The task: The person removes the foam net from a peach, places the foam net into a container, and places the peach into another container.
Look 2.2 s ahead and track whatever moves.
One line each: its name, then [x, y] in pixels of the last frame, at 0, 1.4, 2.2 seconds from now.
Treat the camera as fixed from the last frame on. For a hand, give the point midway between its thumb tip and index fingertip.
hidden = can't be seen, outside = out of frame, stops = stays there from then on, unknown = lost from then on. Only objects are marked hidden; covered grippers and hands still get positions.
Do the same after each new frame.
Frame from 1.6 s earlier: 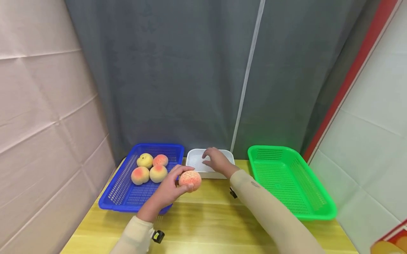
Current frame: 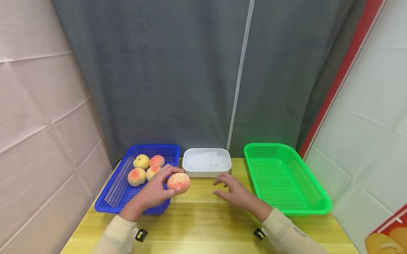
pink speckled peach: [179, 183] [134, 181] hidden
left hand: [181, 183] [136, 180] unknown

